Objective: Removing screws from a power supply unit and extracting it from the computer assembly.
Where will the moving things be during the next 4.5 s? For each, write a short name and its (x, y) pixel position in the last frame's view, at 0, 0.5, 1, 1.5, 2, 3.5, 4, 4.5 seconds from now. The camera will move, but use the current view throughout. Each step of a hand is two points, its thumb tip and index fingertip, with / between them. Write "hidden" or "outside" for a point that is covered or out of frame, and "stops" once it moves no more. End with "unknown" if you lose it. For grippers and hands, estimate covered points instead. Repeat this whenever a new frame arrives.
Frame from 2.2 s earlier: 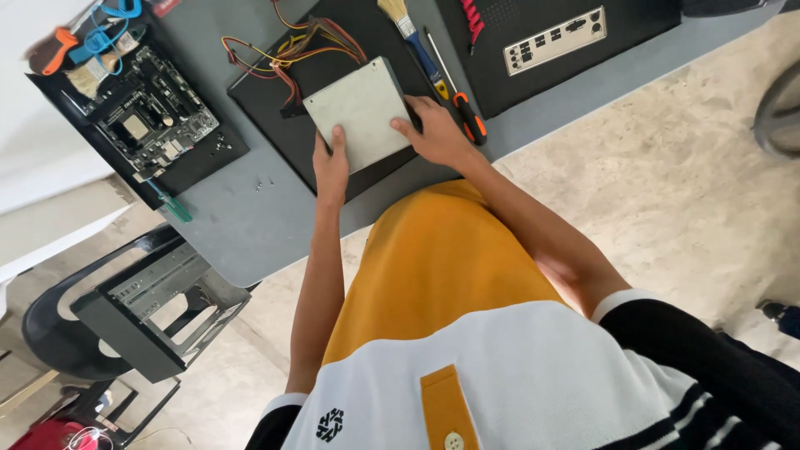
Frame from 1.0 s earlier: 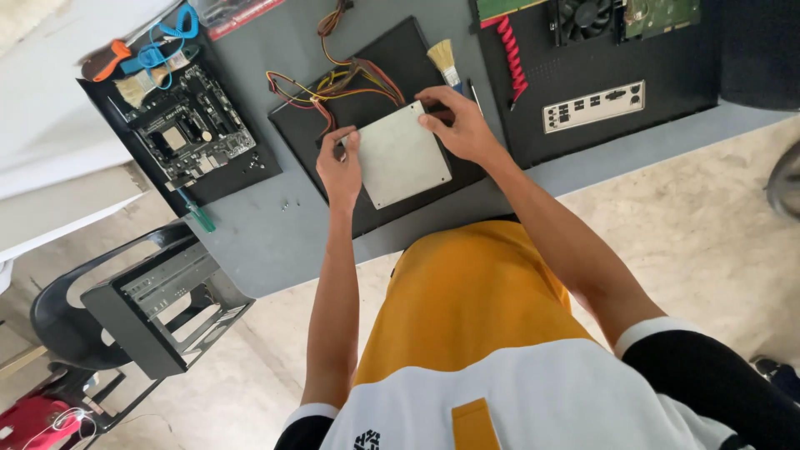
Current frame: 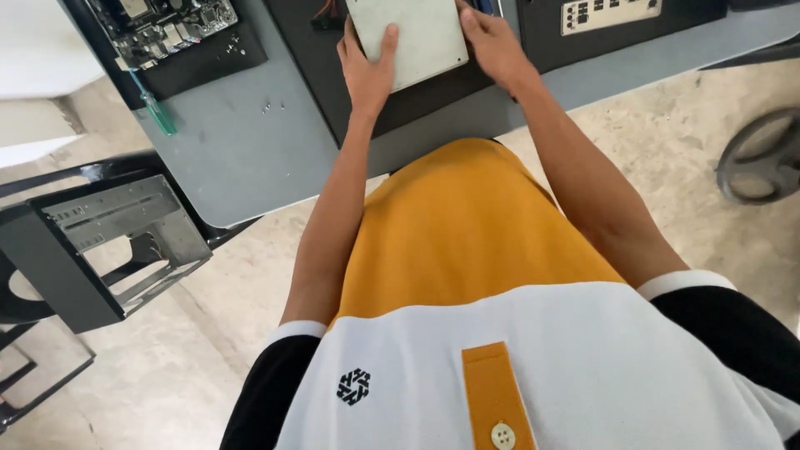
power supply unit with colored cables: (408, 37) (401, 40) (398, 46) (401, 55) (414, 54) (391, 70) (399, 71) (390, 74)
gray metal power supply cover with green label: (408, 35) (397, 22) (400, 25) (402, 40) (415, 45) (394, 70) (402, 72) (390, 71)
left hand: (392, 42)/(352, 16) (372, 24)/(371, 22) (381, 15)/outside (373, 23)/(366, 4) (397, 37)/outside (400, 35)/(363, 9) (410, 35)/(369, 21) (410, 35)/(359, 10)
right hand: (465, 22)/(459, 1) (476, 26)/(462, 5) (445, 37)/(435, 18) (440, 39)/(410, 25) (451, 37)/(434, 15) (428, 37)/(421, 18) (430, 38)/(426, 18) (414, 64)/(427, 15)

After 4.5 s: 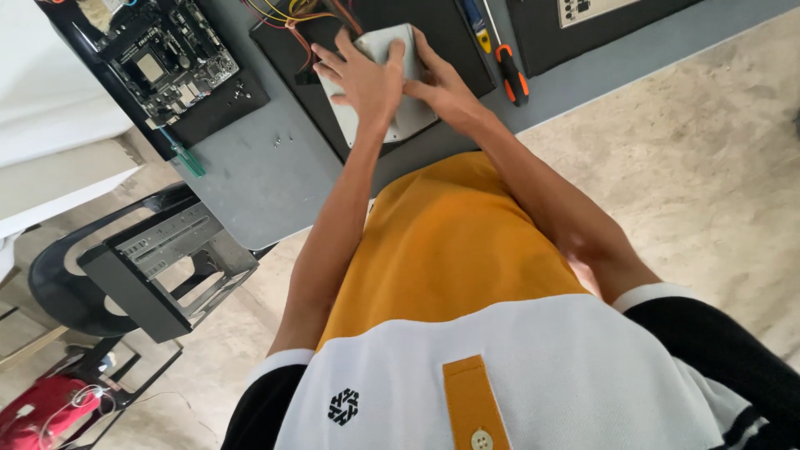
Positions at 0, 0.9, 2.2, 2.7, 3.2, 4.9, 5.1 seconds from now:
power supply unit with colored cables: (380, 87) (406, 80) (411, 67) (418, 59) (412, 55) hidden (384, 60)
gray metal power supply cover with green label: (380, 85) (406, 79) (408, 66) (408, 57) (395, 51) outside outside
left hand: (395, 45)/(345, 26) (377, 70)/(351, 56) unknown
right hand: (398, 79)/(408, 24) (433, 49)/(437, 2) (419, 34)/outside (410, 101)/(350, 27) (394, 97)/(336, 36) outside outside

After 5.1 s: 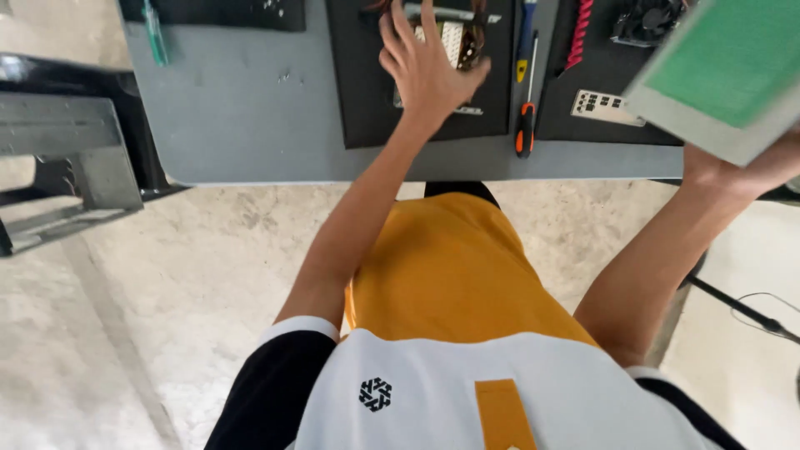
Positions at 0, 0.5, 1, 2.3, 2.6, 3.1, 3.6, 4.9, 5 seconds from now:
gray metal power supply cover with green label: (725, 69) (739, 108) (742, 77) (458, 42) (457, 42) (462, 47) (460, 52) (449, 67) (448, 66)
left hand: (485, 50)/outside (445, 66)/(409, 8) (456, 63)/outside (426, 42)/(419, 35) (424, 39)/(407, 24) (429, 43)/(419, 30) (432, 46)/(413, 32) (431, 30)/(404, 28) (432, 30)/(401, 13)
right hand: (758, 106)/(761, 48) (781, 119)/(775, 98) (761, 103)/(710, 41) (495, 43)/(502, 17) (495, 44)/(500, 21) (500, 50)/(500, 34) (497, 55)/(492, 43) (490, 48)/(494, 29) (491, 43)/(494, 27)

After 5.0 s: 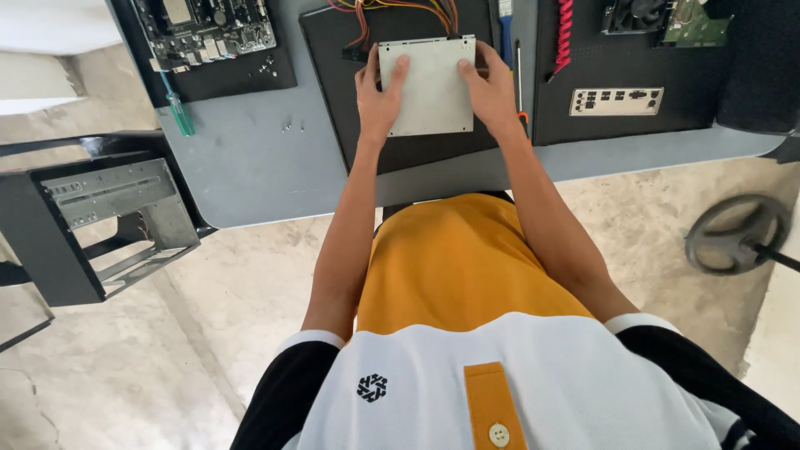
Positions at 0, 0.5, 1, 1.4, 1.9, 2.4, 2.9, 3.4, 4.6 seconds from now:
power supply unit with colored cables: (428, 86) (431, 84) (423, 84) (426, 85) (433, 89) (436, 96) (435, 105) (429, 103) (449, 111)
gray metal power supply cover with green label: (428, 86) (428, 87) (414, 87) (417, 87) (423, 92) (425, 99) (425, 107) (422, 103) (437, 112)
left hand: (401, 60)/(377, 44) (400, 53)/(379, 32) (385, 41)/(383, 46) (395, 43)/(384, 44) (479, 55)/(482, 56) (479, 69)/(478, 60) (477, 72)/(481, 60) (399, 96)/(370, 101) (479, 70)/(499, 68)
right hand: (465, 57)/(468, 39) (461, 66)/(464, 65) (437, 81)/(452, 76) (444, 82)/(460, 75) (442, 89)/(462, 78) (428, 94)/(449, 97) (424, 97)/(453, 104) (428, 88)/(459, 87) (446, 92)/(472, 92)

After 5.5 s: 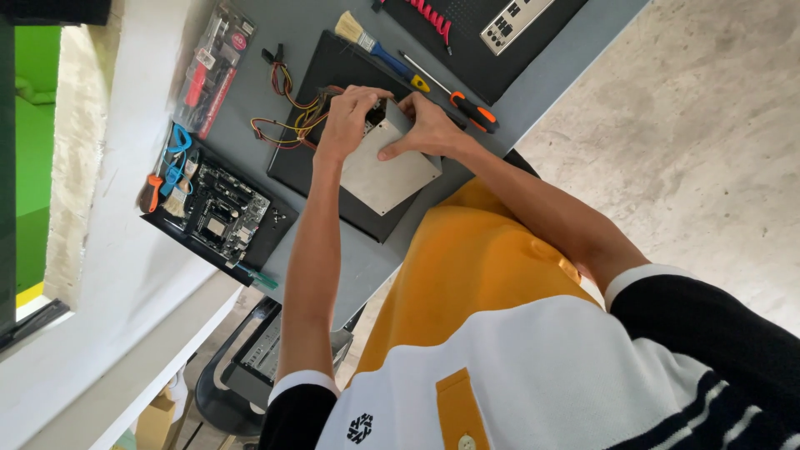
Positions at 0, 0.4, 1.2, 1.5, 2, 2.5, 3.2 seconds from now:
left hand: (373, 90)/(394, 96) (383, 102)/(394, 91) (332, 170)/(318, 164) (341, 148)/(329, 146) (338, 153)/(326, 148) (332, 158)/(318, 140) (339, 161)/(325, 141)
right hand: (378, 151)/(398, 115) (370, 139)/(397, 111) (376, 120)/(390, 91) (376, 110)/(387, 84) (373, 107)/(386, 82) (371, 111)/(374, 100) (374, 113)/(382, 87)

